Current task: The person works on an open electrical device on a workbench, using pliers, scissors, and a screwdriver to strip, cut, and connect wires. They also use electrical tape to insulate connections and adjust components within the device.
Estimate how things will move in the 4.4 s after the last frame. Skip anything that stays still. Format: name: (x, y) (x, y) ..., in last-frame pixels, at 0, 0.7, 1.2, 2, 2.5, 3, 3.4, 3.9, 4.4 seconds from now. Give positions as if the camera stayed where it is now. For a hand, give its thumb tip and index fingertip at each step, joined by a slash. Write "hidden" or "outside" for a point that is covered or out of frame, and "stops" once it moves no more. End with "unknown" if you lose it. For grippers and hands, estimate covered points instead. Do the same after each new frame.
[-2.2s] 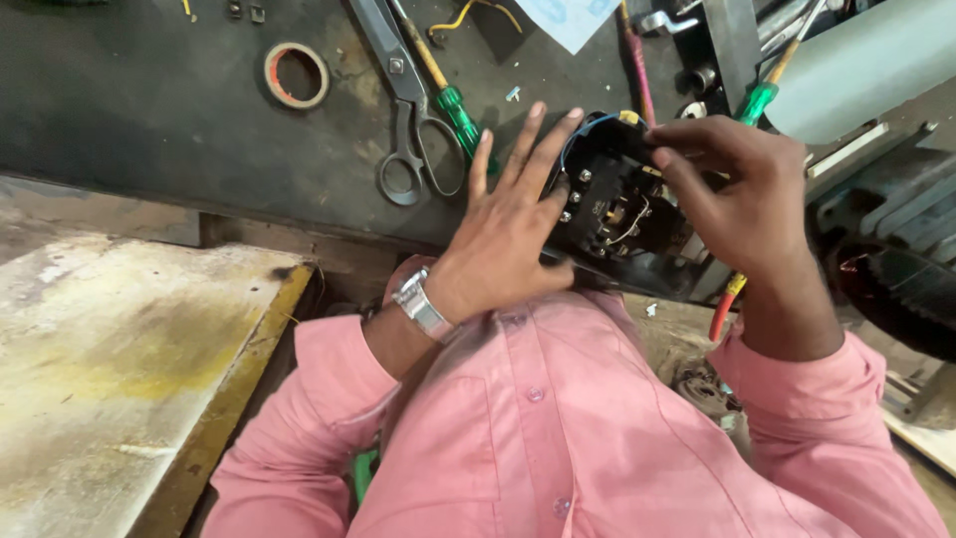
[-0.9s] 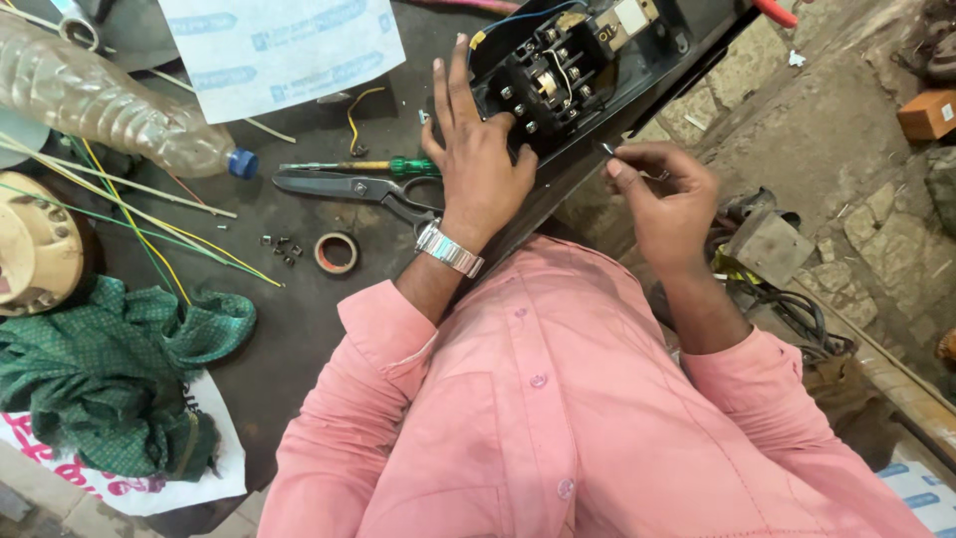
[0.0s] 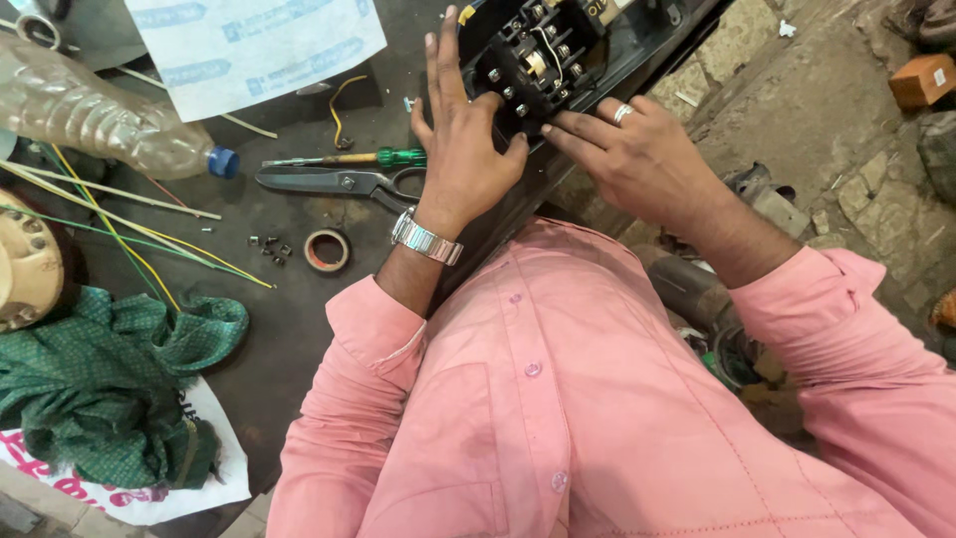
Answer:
right hand: (588, 157)/(549, 128) (598, 157)/(552, 130) (609, 166)/(548, 128) (591, 184)/(540, 128) (613, 182)/(548, 128) (612, 161)/(568, 118) (584, 128)/(591, 98) (583, 133)/(590, 121) (567, 133)/(582, 120)

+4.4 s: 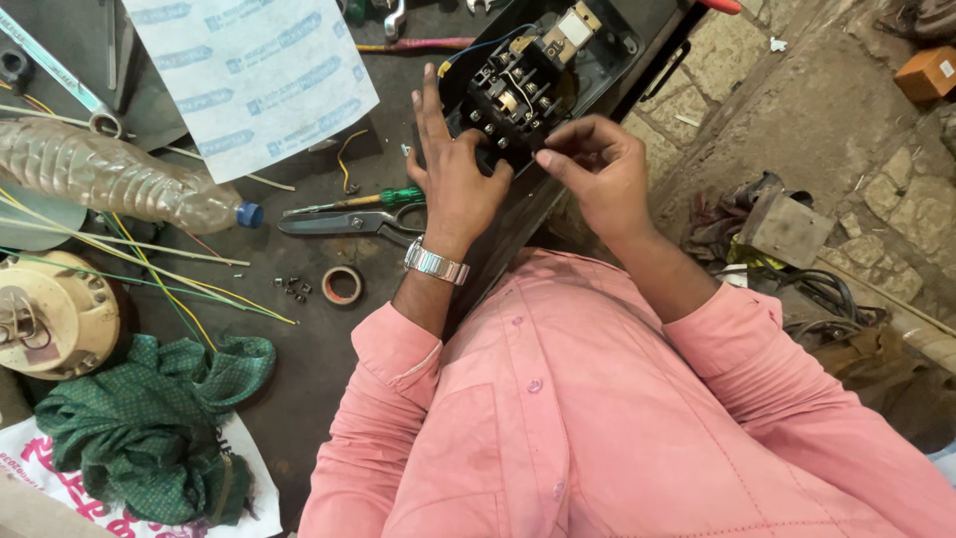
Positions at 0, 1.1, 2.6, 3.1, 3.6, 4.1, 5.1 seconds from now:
left hand: (503, 164)/(490, 156) (499, 158)/(490, 145) (510, 163)/(501, 152) (509, 156)/(499, 149) (509, 154)/(497, 145) (508, 150)/(496, 145) (494, 158)/(489, 137)
right hand: (544, 154)/(556, 140) (566, 161)/(544, 160) (566, 187)/(546, 171) (566, 187)/(545, 169) (568, 185)/(546, 167) (558, 180)/(544, 168) (488, 124)/(425, 82)

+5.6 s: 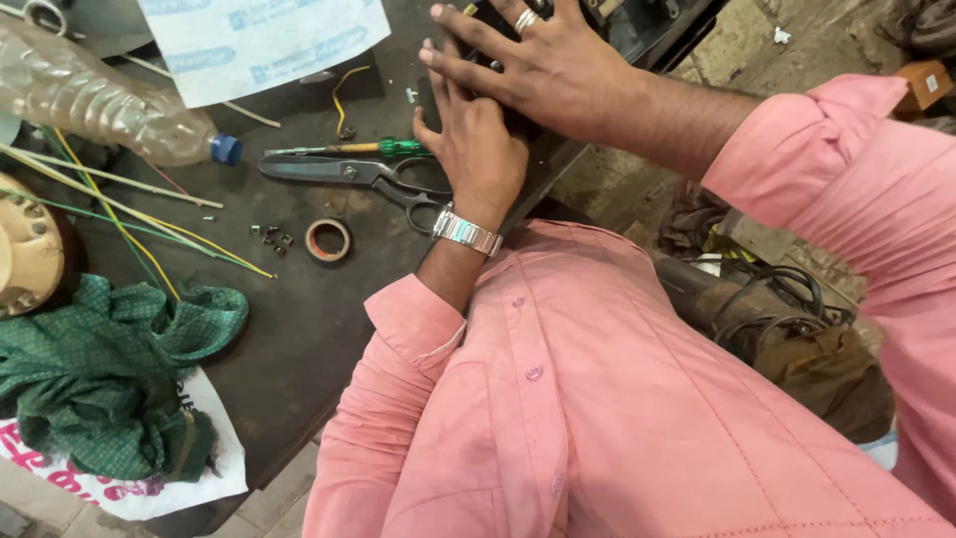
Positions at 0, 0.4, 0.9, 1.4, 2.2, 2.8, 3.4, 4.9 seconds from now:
roll of black electrical tape: (329, 241) (329, 241) (329, 241) (329, 241) (329, 241) (329, 241) (329, 241) (339, 259)
left hand: (507, 128)/(496, 108) (517, 124)/(502, 104) (513, 129)/(501, 117) (524, 121)/(509, 119) (507, 159)/(491, 121) (524, 172)/(515, 138) (514, 169)/(492, 114) (357, 290)/(327, 285)

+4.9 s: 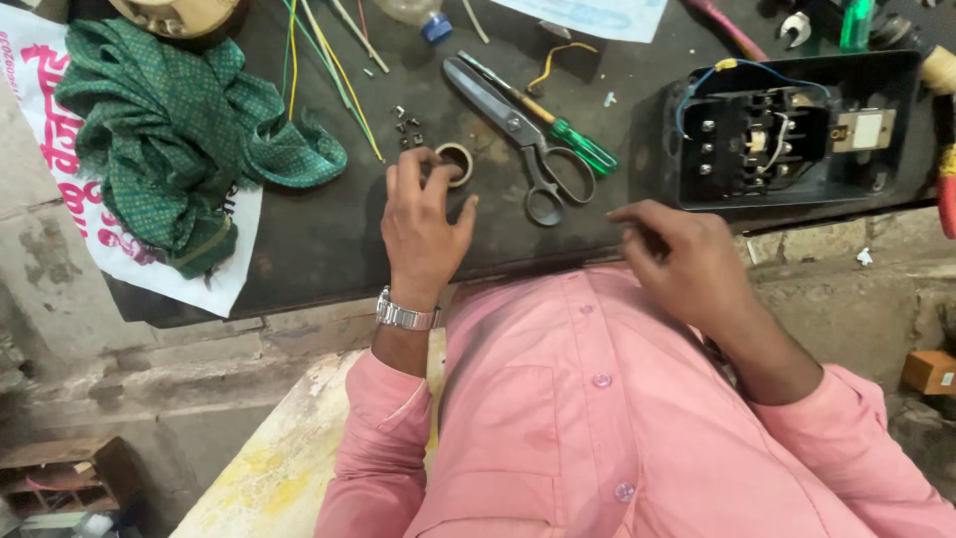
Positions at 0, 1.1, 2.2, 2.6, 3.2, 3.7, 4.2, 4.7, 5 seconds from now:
roll of black electrical tape: (453, 164) (526, 234) (525, 222) (549, 213) (509, 216) (458, 211) (481, 197) (479, 161) (507, 174)
large metal scissors: (526, 134) (526, 134) (526, 134) (526, 134) (562, 124) (576, 191) (618, 202) (595, 257) (576, 272)
left hand: (472, 202)/(458, 177) (499, 229)/(497, 213) (493, 231)/(484, 220) (516, 235)/(511, 228) (513, 246)/(501, 239) (435, 219)/(419, 211) (453, 176)/(439, 178) (471, 174)/(457, 182) (490, 173)/(486, 175)
right hand: (627, 236)/(616, 213) (530, 224)/(520, 210) (528, 211)/(523, 212) (547, 199)/(542, 203) (582, 202)/(602, 161) (599, 241)/(599, 232) (624, 279)/(618, 260) (687, 336)/(628, 313) (692, 318)/(610, 327)

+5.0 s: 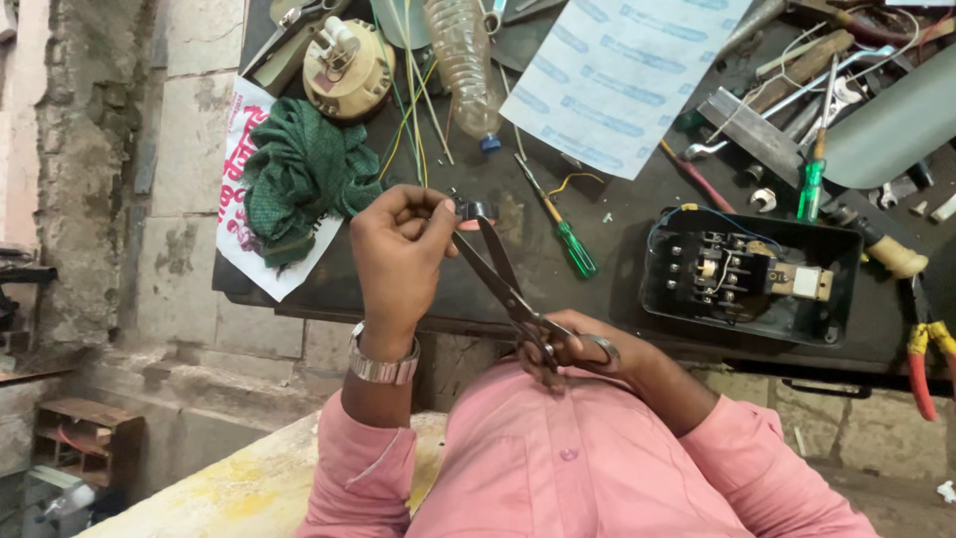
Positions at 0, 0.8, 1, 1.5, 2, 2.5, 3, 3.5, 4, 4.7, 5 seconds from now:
roll of black electrical tape: (474, 215) (494, 210) (492, 210) (484, 219) (481, 215) (487, 209) stops
large metal scissors: (521, 309) (523, 299) (527, 299) (521, 300) (515, 292) (534, 255) (539, 225) (520, 207) stops
strip of black tape: hidden (458, 244) (457, 248) (458, 249) (455, 243) (444, 234) (454, 243) (500, 267) (601, 241) (625, 226) (633, 221)
left hand: (450, 200)/(450, 204) (442, 254)/(445, 251) (438, 253)/(442, 252) (450, 253)/(449, 250) (441, 251)/(442, 249) (429, 241)/(432, 241) (434, 255)/(441, 253) (484, 274)/(484, 269) (529, 271)/(535, 252) (642, 261)/(629, 228) (636, 262)/(625, 238)
right hand: (584, 345)/(540, 361) (600, 324)/(552, 355) (599, 328)/(551, 350) (577, 336)/(547, 350) (580, 313)/(555, 346) (531, 289)/(545, 311) (544, 272)/(553, 246) (519, 267)/(511, 247) (623, 247)/(620, 232) (666, 231)/(651, 223) (658, 230)/(646, 224)

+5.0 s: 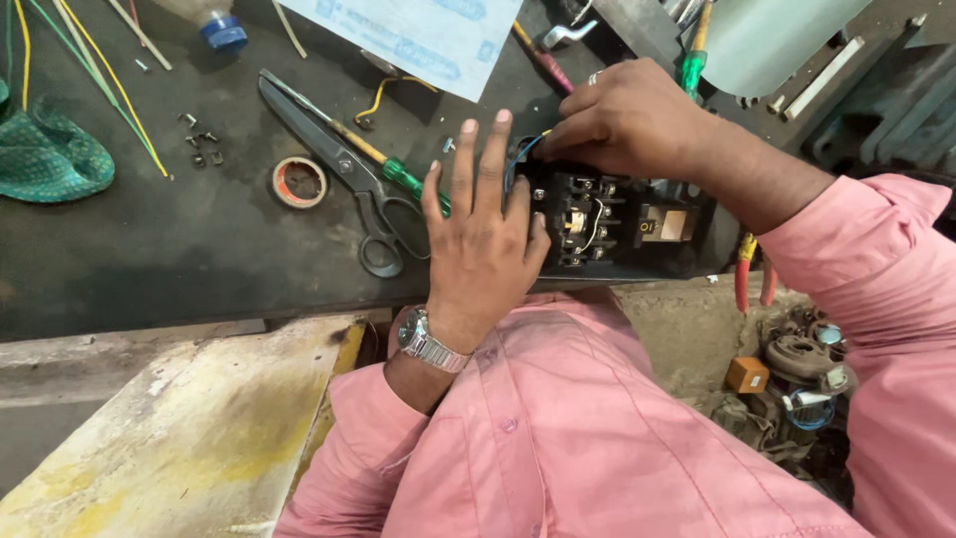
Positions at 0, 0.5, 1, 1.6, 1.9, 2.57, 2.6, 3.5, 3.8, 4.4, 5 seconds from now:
left hand: (538, 221)/(520, 183) (531, 215)/(520, 176) (521, 196)/(524, 172) (531, 193)/(531, 177) (532, 195)/(529, 185) (529, 190)/(526, 182) (529, 190)/(526, 182) (526, 199)/(533, 191) (516, 204)/(529, 192) stops
right hand: (559, 162)/(543, 154) (565, 161)/(541, 155) (560, 165)/(543, 154) (567, 167)/(546, 158) (566, 165)/(545, 156) (580, 162)/(544, 156) (579, 162)/(544, 156) (589, 150)/(554, 147) (593, 148)/(560, 143) (583, 147)/(550, 140) (592, 151)/(559, 141)

